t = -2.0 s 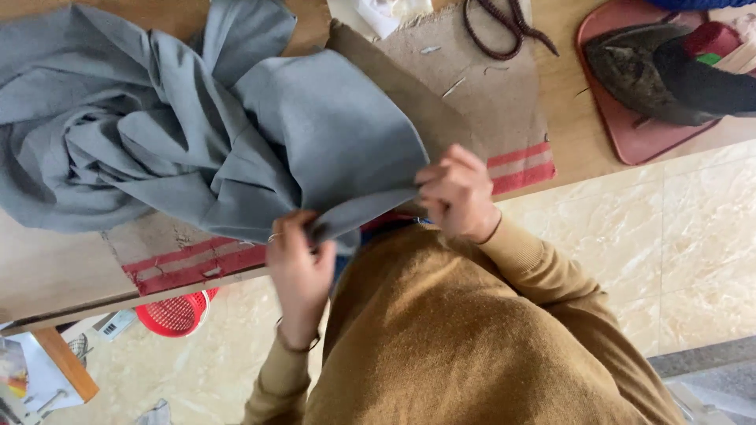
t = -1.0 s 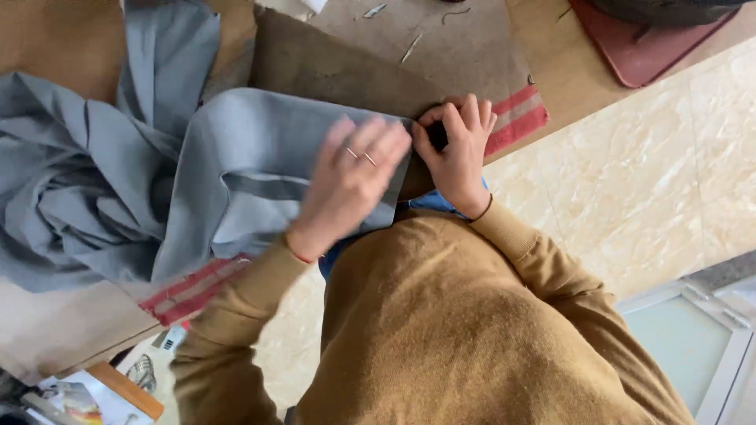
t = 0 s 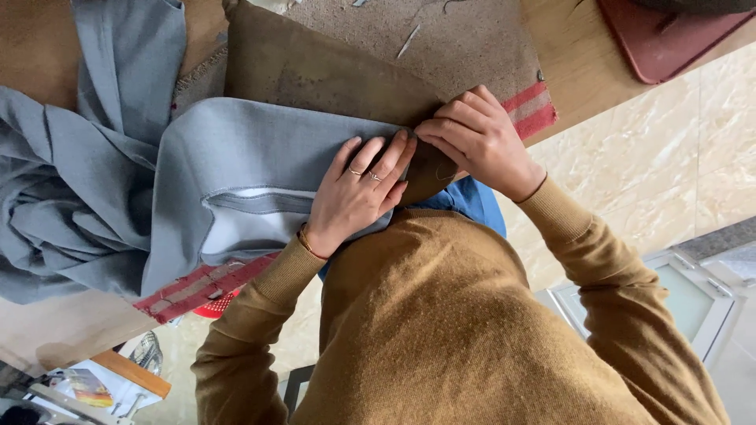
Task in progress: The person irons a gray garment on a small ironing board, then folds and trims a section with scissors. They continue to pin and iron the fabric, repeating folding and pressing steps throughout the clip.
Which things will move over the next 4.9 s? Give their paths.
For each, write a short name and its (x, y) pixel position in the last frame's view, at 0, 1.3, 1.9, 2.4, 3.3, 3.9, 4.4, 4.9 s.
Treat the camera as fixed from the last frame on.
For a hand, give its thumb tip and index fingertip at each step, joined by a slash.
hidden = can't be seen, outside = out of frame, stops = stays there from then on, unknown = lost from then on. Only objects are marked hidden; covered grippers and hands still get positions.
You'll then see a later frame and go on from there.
gray garment: (175, 189) (178, 190) (187, 182) (187, 186) (185, 186) (196, 178) (171, 194) (167, 199)
black steam iron: (685, 6) (685, 6) (685, 6) (685, 6) (685, 6) (685, 6) outside (511, 151)
left hand: (406, 179)/(415, 142) (412, 196)/(416, 149) (414, 200)/(415, 149) (418, 189)/(417, 139) (419, 186)/(416, 141) (419, 188)/(415, 143) (419, 184)/(414, 140) (412, 186)/(407, 150)
right hand: (421, 134)/(421, 129) (439, 186)/(426, 158) (712, 67)/outside (426, 195)/(425, 146) (430, 187)/(422, 146) unknown

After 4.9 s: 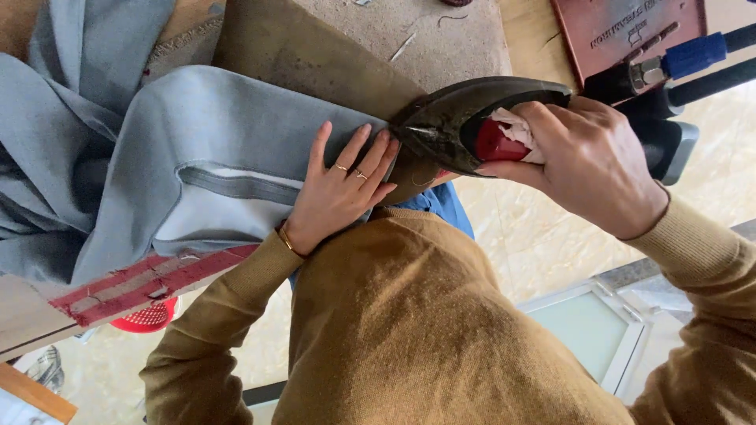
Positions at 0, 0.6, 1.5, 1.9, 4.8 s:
gray garment: (136, 159) (133, 158) (183, 156) stops
black steam iron: (520, 128) (431, 125) (411, 116) (386, 95) (651, 52)
left hand: (397, 181)/(396, 143) (348, 215)/(343, 209) (185, 143)/(189, 146) (125, 97)/(128, 97) unknown
right hand: (479, 172)/(522, 117) (363, 176)/(406, 118) (342, 188)/(385, 125) (310, 155)/(343, 80) unknown

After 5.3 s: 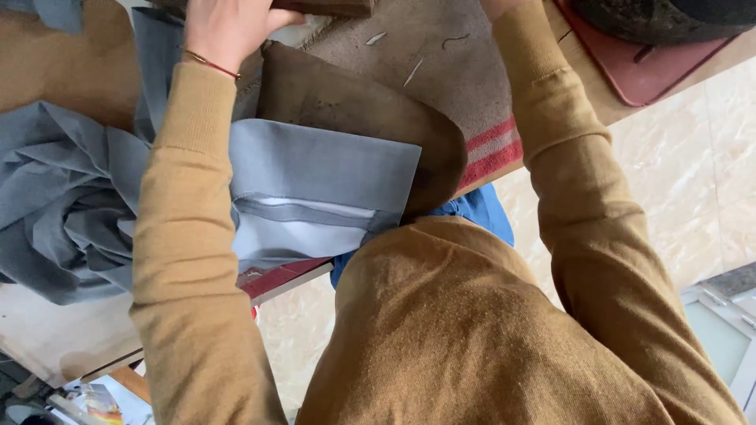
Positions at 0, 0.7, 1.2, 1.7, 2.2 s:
gray garment: (236, 189) (236, 189) (143, 211) (179, 209) (199, 187)

